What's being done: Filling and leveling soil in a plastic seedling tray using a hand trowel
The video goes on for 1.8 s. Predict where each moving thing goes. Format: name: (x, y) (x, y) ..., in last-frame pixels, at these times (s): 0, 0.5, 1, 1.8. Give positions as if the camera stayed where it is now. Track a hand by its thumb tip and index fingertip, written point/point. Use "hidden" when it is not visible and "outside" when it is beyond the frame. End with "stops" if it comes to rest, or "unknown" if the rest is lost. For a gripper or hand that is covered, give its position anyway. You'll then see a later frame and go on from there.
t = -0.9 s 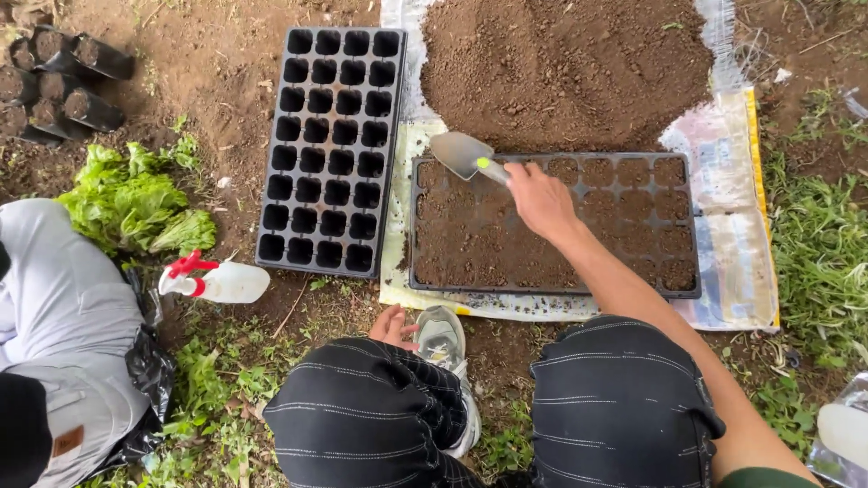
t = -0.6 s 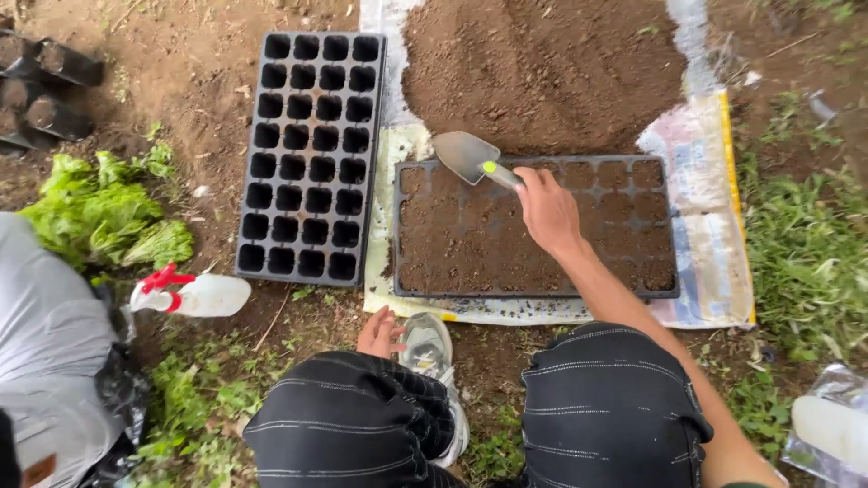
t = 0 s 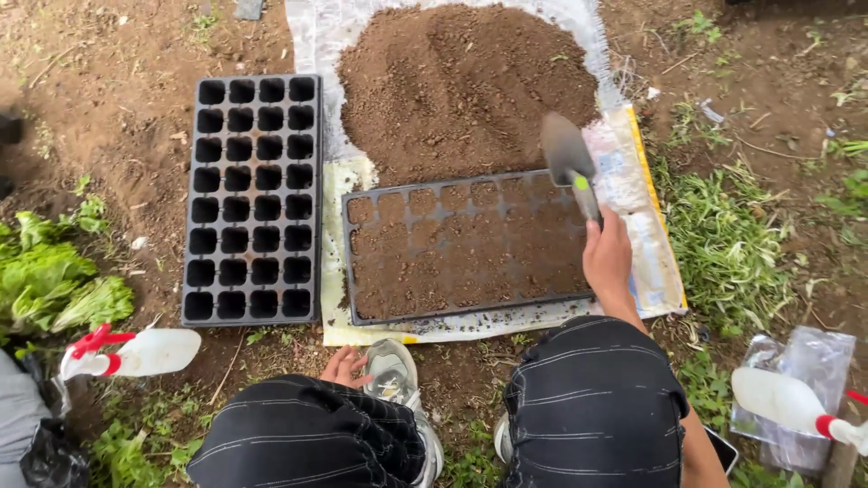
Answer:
gray hand trowel with green accent: (574, 169) (616, 209) (590, 228) (544, 178)
right hand: (588, 233)/(597, 217) (625, 259)/(631, 247) (617, 272)/(621, 266) (556, 238)/(555, 240)

